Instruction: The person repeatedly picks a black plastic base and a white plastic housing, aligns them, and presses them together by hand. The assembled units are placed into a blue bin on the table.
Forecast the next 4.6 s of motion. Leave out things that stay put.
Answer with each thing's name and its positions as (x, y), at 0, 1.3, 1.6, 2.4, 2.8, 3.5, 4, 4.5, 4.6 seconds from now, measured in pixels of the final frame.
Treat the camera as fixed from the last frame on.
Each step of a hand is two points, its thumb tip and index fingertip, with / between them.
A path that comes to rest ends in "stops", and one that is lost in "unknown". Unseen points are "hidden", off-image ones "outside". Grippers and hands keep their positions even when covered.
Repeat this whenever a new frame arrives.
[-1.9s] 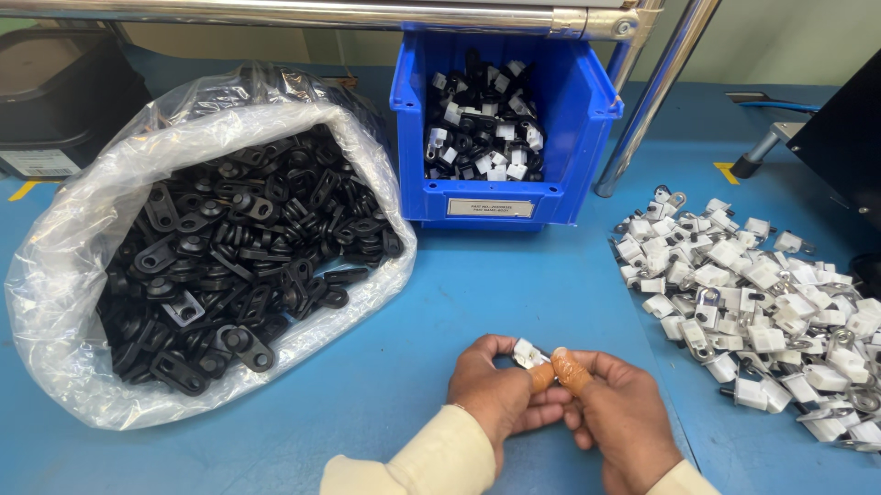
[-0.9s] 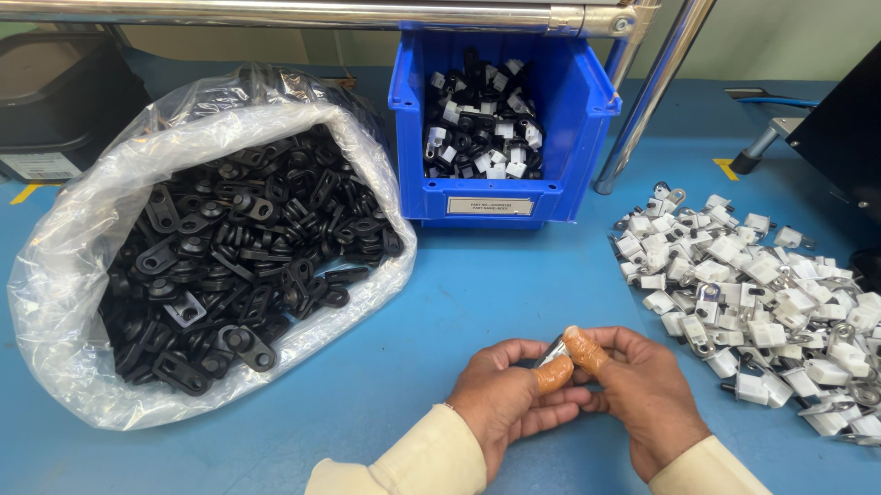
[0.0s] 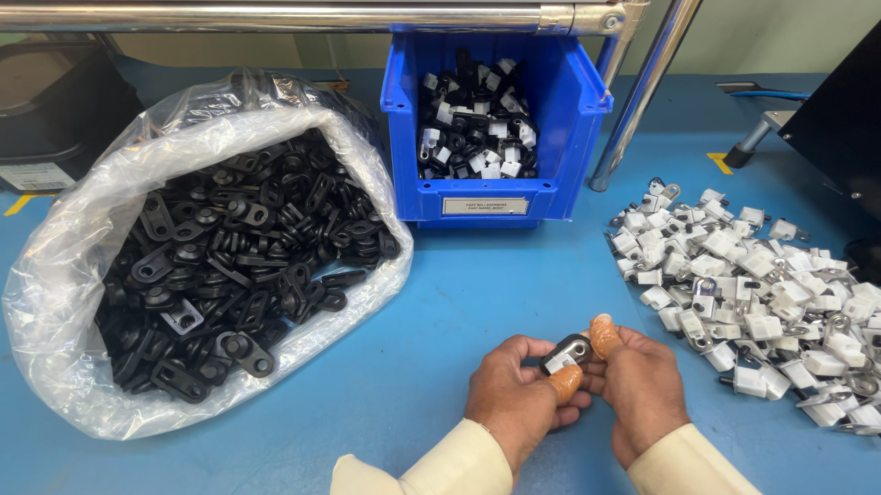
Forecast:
black base and white housing assembly: (564, 355) (548, 334) (546, 336) (551, 340) (554, 344) (560, 352) stops
left hand: (570, 370)/(560, 350) (554, 347)/(562, 352) (551, 357)/(556, 353) (558, 358)/(546, 353) (565, 356)/(550, 355) (571, 361)/(552, 358) (576, 365)/(556, 361) (574, 359)/(554, 359) (573, 359)/(556, 359)
right hand: (598, 322)/(582, 337) (581, 321)/(559, 345) (568, 331)/(558, 346) (574, 315)/(560, 337) (569, 321)/(560, 341) (567, 320)/(566, 341) (566, 334)/(563, 343) (586, 358)/(569, 337) (592, 374)/(577, 343)

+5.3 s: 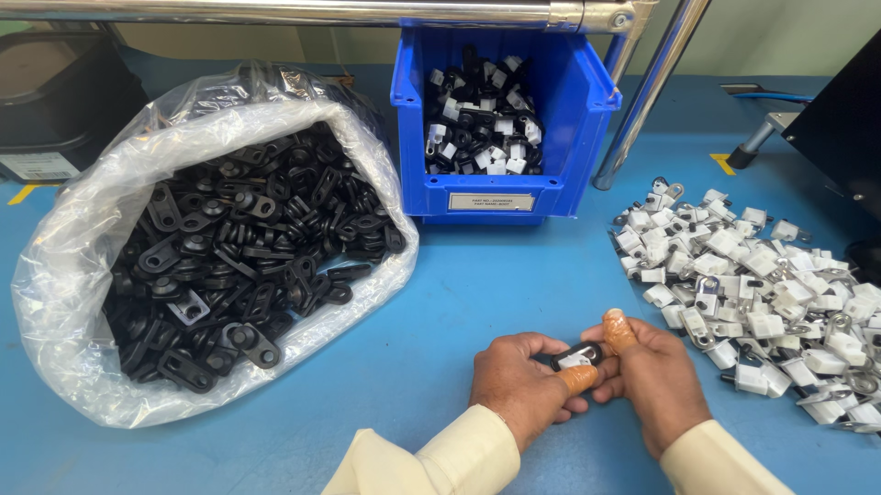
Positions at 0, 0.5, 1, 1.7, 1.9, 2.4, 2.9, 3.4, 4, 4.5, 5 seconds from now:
black base and white housing assembly: (575, 357) (573, 353) (537, 366) hidden hidden hidden hidden hidden hidden hidden hidden
black plastic base: (337, 293) (337, 293) (337, 293) (337, 293) (346, 295) (380, 243) (480, 342) (488, 364) (547, 373) (543, 384) (531, 382)
white plastic housing with metal tab: (695, 323) (695, 323) (695, 323) (695, 323) (695, 323) (726, 321) (604, 326) (592, 327) (560, 338) (559, 353) (539, 363)
left hand: (588, 372)/(569, 354) (588, 372)/(556, 334) (526, 388)/(515, 354) (347, 301)/(352, 257) (351, 306)/(364, 278) (411, 246)/(399, 225) (483, 324)/(479, 321) (476, 363)/(476, 350) (542, 353)/(524, 366) (538, 365)/(524, 346) (500, 371)/(502, 388)
right hand: (606, 322)/(583, 340) (595, 350)/(580, 334) (549, 342)/(537, 339) (600, 363)/(602, 350) (611, 364)/(609, 353) (699, 318)/(718, 297) (596, 339)/(602, 302) (588, 336)/(604, 316) (562, 353)/(561, 338) (554, 365)/(566, 347) (538, 381)/(548, 344)

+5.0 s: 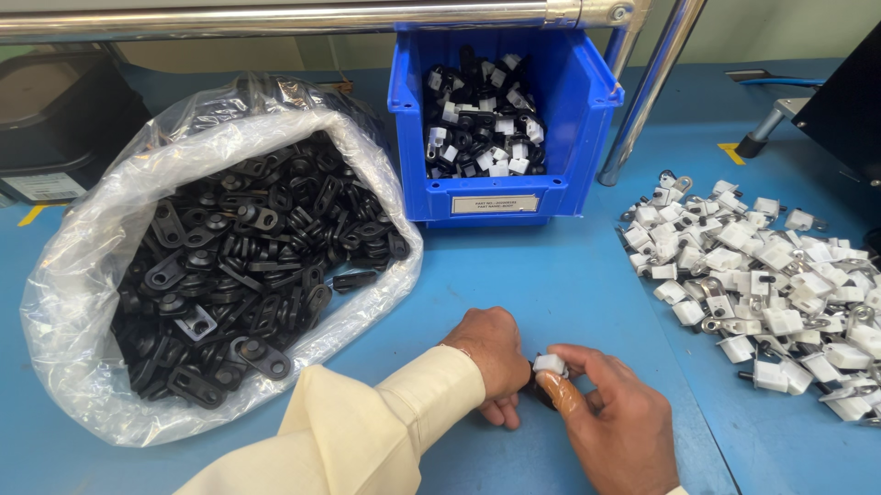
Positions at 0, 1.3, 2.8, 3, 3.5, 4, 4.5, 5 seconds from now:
black plastic base: (542, 385) (530, 363) (528, 368) (525, 371) (526, 362) (534, 351) (536, 364) (529, 361)
white plastic housing with metal tab: (549, 366) (545, 361) (544, 361) (539, 375) (537, 354) (543, 342) (539, 341) (535, 341)
left hand: (511, 373)/(513, 390) (537, 372)/(515, 381) (520, 376)/(512, 387) (518, 374)/(509, 387) (517, 370)/(508, 382) (520, 369)/(522, 375) (528, 356)/(524, 372) (531, 369)/(523, 383)
right hand: (550, 382)/(558, 344) (547, 372)/(549, 346) (539, 371)/(547, 341) (538, 383)/(535, 355) (536, 363)/(533, 336) (552, 347)/(543, 337) (537, 348)/(537, 335) (531, 341)/(529, 342)

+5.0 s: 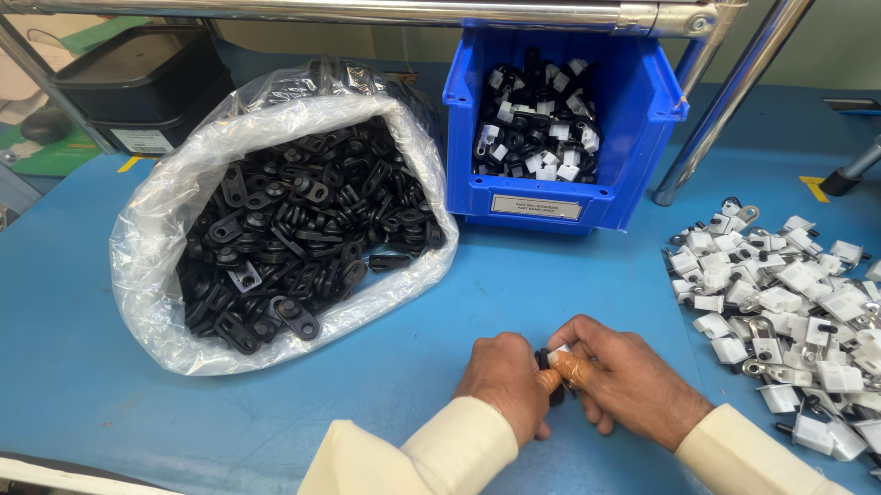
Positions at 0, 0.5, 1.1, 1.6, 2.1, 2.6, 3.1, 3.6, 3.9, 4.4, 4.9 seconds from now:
black plastic base: (549, 374) (547, 361) (536, 347) (545, 359) (545, 362) (555, 369) (555, 364) (561, 357) (558, 361) (562, 362) (570, 374)
white plastic housing with metal tab: (559, 355) (555, 365) (547, 345) (553, 361) (552, 364) (562, 371) (552, 365) (570, 358) (567, 365) (571, 367) (585, 373)
left hand: (550, 383)/(540, 395) (564, 379)/(543, 387) (552, 372)/(535, 326) (563, 386)/(554, 339) (563, 388)/(553, 342) (569, 398)/(567, 346) (562, 389)/(554, 346) (573, 383)/(572, 341) (571, 389)/(569, 349) (576, 391)/(565, 352) (571, 404)/(550, 367)
right hand: (555, 354)/(553, 355) (555, 347)/(559, 360) (578, 337)/(560, 361) (576, 358)/(566, 366) (577, 360)/(564, 367) (580, 359)/(577, 383) (598, 359)/(579, 382) (599, 364)/(588, 392) (599, 379)/(581, 377) (597, 379)/(583, 389) (580, 377)/(584, 373)

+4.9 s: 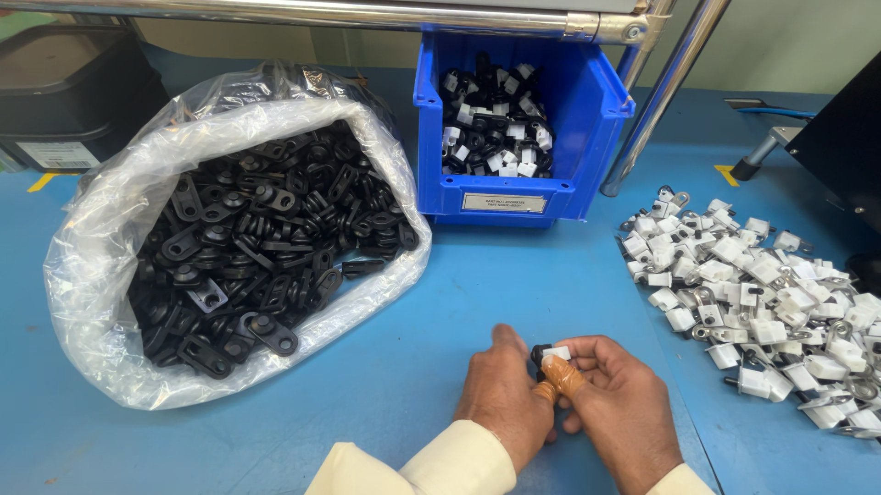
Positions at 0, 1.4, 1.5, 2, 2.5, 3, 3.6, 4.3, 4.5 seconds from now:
black plastic base: (541, 359) (523, 364) (522, 362) (536, 350) (550, 349) (554, 338) (553, 346) (545, 357) (556, 361)
white plastic housing with metal tab: (555, 356) (532, 358) (530, 361) (530, 349) (550, 340) (556, 333) (555, 344) (546, 362) (548, 368)
left hand: (546, 387)/(523, 354) (555, 389)/(529, 353) (550, 381)/(535, 346) (541, 362)/(530, 343) (539, 336)/(545, 341) (547, 346)/(552, 346) (556, 356)/(546, 350) (559, 372)/(543, 357) (562, 375)/(549, 364)
right hand: (550, 360)/(553, 357) (543, 362)/(528, 345) (549, 366)/(525, 350) (569, 338)/(558, 352) (569, 340)/(560, 358) (571, 342)/(562, 350) (575, 341)/(562, 350) (569, 338)/(560, 358) (580, 332)/(567, 356)

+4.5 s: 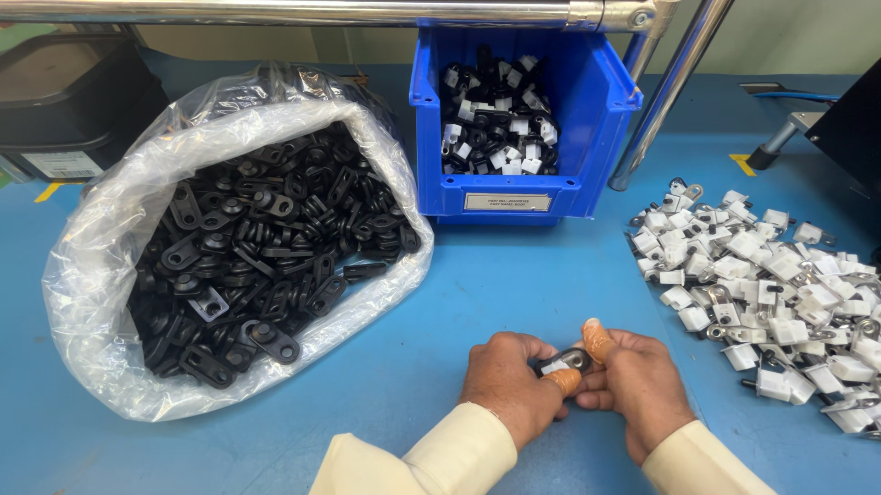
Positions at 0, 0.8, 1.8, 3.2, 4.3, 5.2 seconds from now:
left hand: (572, 376)/(558, 364) (580, 383)/(558, 363) (583, 376)/(556, 362) (554, 358)/(546, 344) (320, 249)/(312, 225) (512, 294)/(512, 289)
right hand: (590, 330)/(578, 354) (587, 326)/(575, 358) (589, 348)/(581, 358) (586, 346)/(577, 349) (578, 387)/(578, 385) (569, 313)/(554, 303)

